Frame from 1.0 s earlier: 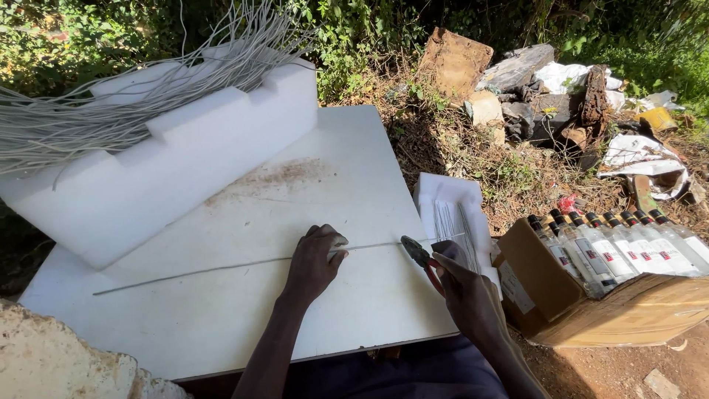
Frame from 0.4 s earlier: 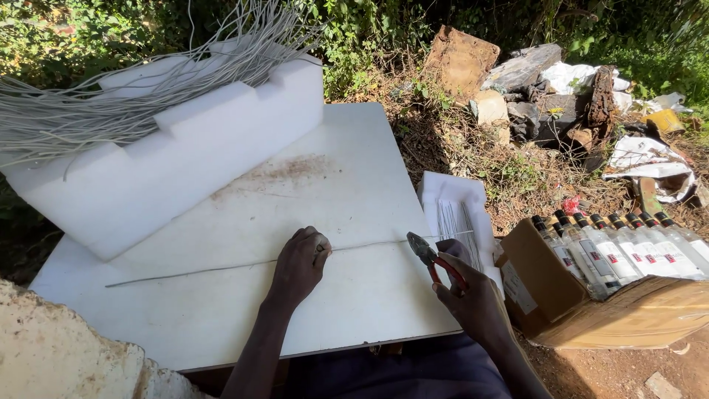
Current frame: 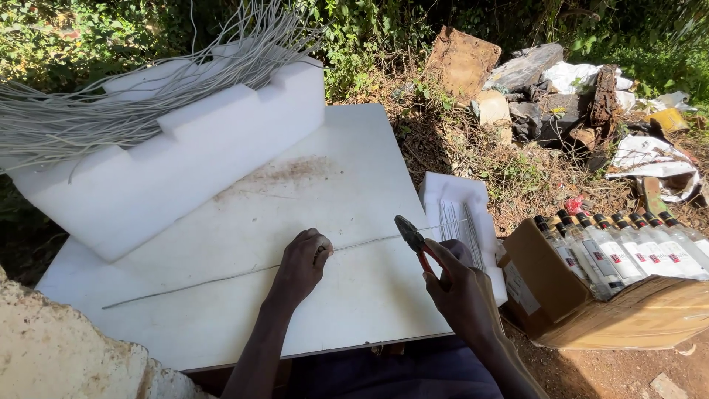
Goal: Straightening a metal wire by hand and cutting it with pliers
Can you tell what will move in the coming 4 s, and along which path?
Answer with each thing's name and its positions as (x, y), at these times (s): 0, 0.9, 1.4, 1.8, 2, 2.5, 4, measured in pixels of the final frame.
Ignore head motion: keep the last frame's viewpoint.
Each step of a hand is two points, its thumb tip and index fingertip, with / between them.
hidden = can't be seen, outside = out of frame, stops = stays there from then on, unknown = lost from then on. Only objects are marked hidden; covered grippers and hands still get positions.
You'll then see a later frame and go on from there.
long thin metal wire: (274, 266) (264, 267) (262, 272) (267, 273) (261, 272) (249, 272) (234, 273)
red-handled pliers: (424, 250) (412, 245) (402, 245) (430, 271) (457, 252) (437, 248) (439, 233)
left hand: (325, 250)/(327, 257) (325, 249)/(326, 257) (327, 250)/(329, 257) (325, 250)/(327, 257) (325, 252)/(324, 260) (308, 256)/(307, 261) (293, 256)/(294, 260)
right hand: (429, 277)/(422, 241) (419, 269)/(410, 236) (413, 268)/(402, 234) (436, 295)/(428, 264) (462, 278)/(454, 241) (446, 265)/(439, 236) (444, 258)/(440, 227)

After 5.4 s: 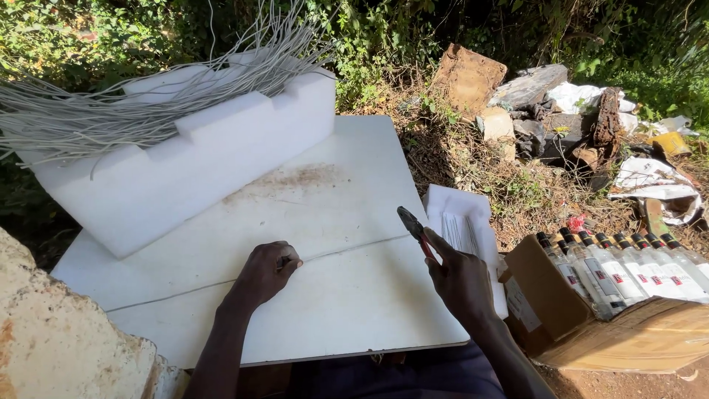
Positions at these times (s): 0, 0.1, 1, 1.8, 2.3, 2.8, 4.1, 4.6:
long thin metal wire: (237, 279) (237, 279) (261, 272) (271, 273) (269, 271) (328, 228) (383, 236) (377, 241)
red-handled pliers: (424, 241) (416, 252) (396, 273) (384, 254) (401, 249) (403, 269) (410, 277) (410, 277)
left hand: (297, 262)/(295, 265) (297, 263)/(296, 265) (315, 251)/(316, 255) (327, 253)/(327, 257) (324, 250)/(325, 255) (352, 208)/(361, 205) (375, 229)/(384, 234) (381, 237)/(380, 228)
right hand: (431, 267)/(426, 234) (425, 271)/(418, 241) (400, 282)/(401, 270) (392, 275)/(388, 245) (403, 271)/(404, 248) (401, 282)/(406, 263) (390, 303)/(371, 314) (382, 295)/(371, 307)

